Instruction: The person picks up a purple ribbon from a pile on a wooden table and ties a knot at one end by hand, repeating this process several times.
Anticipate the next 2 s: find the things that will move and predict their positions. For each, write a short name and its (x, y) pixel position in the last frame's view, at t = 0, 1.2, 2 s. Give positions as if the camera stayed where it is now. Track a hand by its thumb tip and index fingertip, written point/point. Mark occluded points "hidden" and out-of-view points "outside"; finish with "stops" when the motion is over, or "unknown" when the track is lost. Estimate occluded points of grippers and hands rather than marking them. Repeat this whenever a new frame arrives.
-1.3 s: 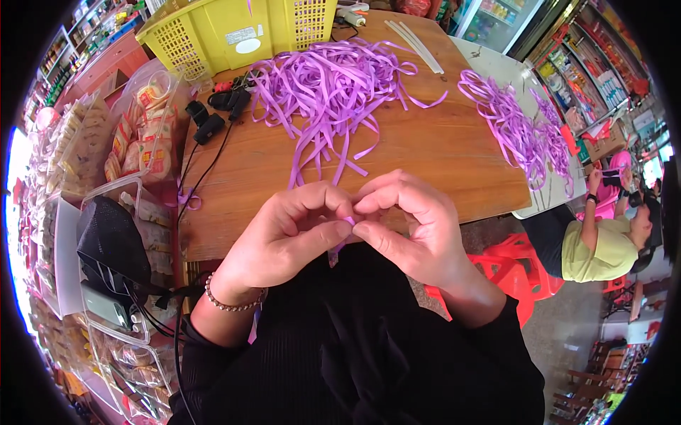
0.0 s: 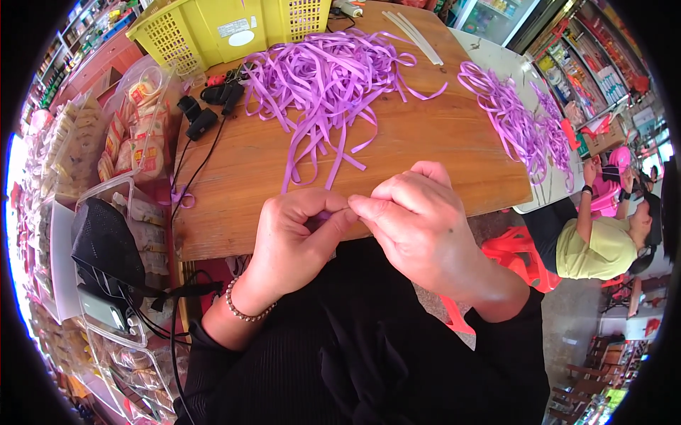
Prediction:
purple ribbon: (332, 215) (365, 228) (361, 226)
left hand: (350, 212)/(351, 215) (358, 213)/(365, 216) (348, 221)/(345, 224)
right hand: (372, 217)/(361, 204) (376, 230)/(377, 233) (375, 226)/(359, 230)

